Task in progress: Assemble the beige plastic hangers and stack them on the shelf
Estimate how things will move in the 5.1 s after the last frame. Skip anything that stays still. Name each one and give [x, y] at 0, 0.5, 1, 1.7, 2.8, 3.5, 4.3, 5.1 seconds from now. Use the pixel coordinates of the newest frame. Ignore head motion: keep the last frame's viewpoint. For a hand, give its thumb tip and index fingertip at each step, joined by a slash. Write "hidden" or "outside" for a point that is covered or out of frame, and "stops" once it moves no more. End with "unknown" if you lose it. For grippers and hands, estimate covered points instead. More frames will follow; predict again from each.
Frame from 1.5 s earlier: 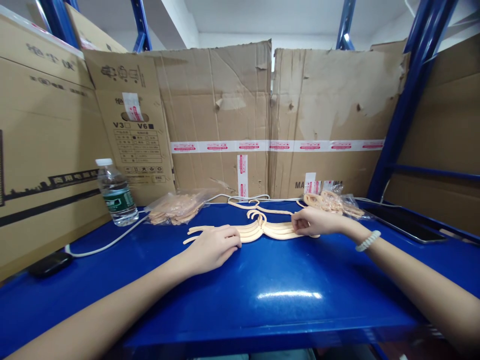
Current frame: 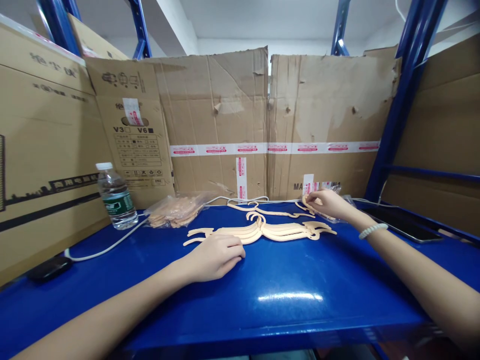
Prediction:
beige folding plastic hanger: [257, 210] [257, 210] [255, 209] [255, 209] [252, 209] [255, 198] [260, 200] [261, 205]
left hand: [239, 257]/[242, 262] [240, 257]/[243, 261] [240, 257]/[244, 261] [240, 257]/[244, 261] [237, 226]/[229, 227] [217, 211]/[213, 208] [221, 215]/[217, 215] [218, 217]/[214, 217]
right hand: [311, 202]/[308, 204] [307, 208]/[302, 209] [304, 210]/[299, 208] [299, 207]/[298, 211] [286, 213]/[281, 212] [294, 210]/[295, 210] [295, 211]/[298, 208] [294, 214]/[297, 211]

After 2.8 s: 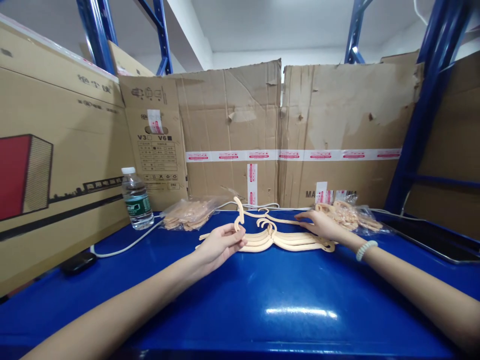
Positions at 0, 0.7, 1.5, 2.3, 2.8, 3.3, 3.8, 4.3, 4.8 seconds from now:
beige folding plastic hanger: [266, 216] [270, 205] [276, 208] [277, 212] [276, 215] [269, 208] [268, 202] [273, 199] [274, 242]
left hand: [249, 232]/[241, 232] [229, 216]/[225, 213] [233, 220]/[229, 220] [230, 222]/[226, 222] [230, 225]/[226, 224] [229, 224]/[223, 222] [224, 222]/[219, 217] [247, 244]/[249, 251] [258, 281]/[266, 286]
right hand: [298, 221]/[293, 219] [307, 218]/[308, 218] [308, 220]/[311, 217] [308, 223]/[310, 220] [308, 224]/[310, 222] [305, 227]/[309, 223] [306, 226]/[307, 221] [313, 222]/[302, 218] [326, 249]/[320, 247]

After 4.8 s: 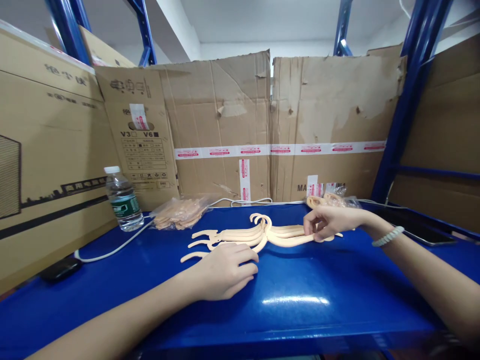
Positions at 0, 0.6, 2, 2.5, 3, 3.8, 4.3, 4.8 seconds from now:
beige folding plastic hanger: [265, 231] [264, 231] [258, 217] stops
beige folding plastic hanger: [266, 236] [265, 236] [258, 221] stops
stack of beige plastic hangers: [265, 226] [264, 225] [258, 213] stops
left hand: [251, 276]/[259, 280] [250, 269]/[255, 263] [243, 250]/[242, 234] [237, 240]/[229, 221] [235, 238]/[229, 221] [245, 257]/[250, 251] [246, 261]/[251, 258] [246, 262]/[251, 258]
right hand: [317, 241]/[311, 239] [310, 238]/[307, 238] [302, 213]/[300, 211] [275, 230]/[274, 212] [279, 227]/[276, 213] [295, 216]/[290, 215] [296, 224]/[288, 223] [297, 223]/[291, 223]

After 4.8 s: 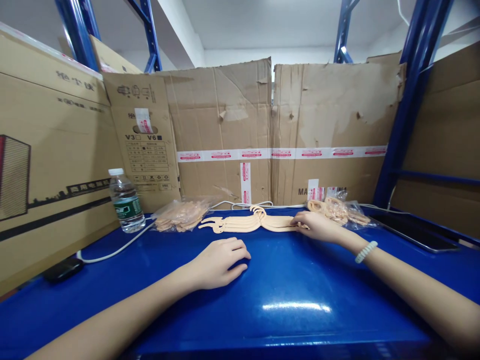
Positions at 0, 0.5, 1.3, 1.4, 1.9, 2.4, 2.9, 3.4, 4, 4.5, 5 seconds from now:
beige folding plastic hanger: [261, 224] [261, 224] [260, 224] [260, 224] [263, 208] [259, 216] [260, 218] [259, 219] [258, 219] [263, 263] [256, 258]
left hand: [245, 266]/[250, 262] [245, 267]/[250, 262] [245, 268]/[252, 264] [248, 269]/[257, 263] [243, 242]/[242, 233] [237, 242]/[235, 224] [234, 231]/[234, 230] [234, 231]/[233, 230] [233, 227]/[231, 228] [243, 233]/[239, 223] [246, 237]/[236, 224]
right hand: [297, 227]/[291, 227] [294, 227]/[290, 229] [292, 229]/[291, 232] [292, 230]/[293, 234] [295, 221]/[293, 219] [295, 233]/[288, 231] [296, 229]/[295, 230] [297, 228]/[293, 229] [291, 228]/[284, 222] [282, 232]/[287, 222] [276, 269]/[257, 248]

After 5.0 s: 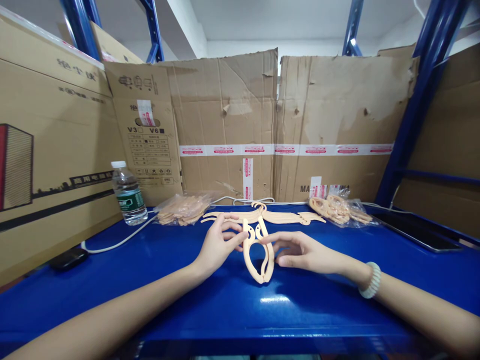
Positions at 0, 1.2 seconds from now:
left hand: [249, 232]/[239, 219] [245, 251]/[259, 236]

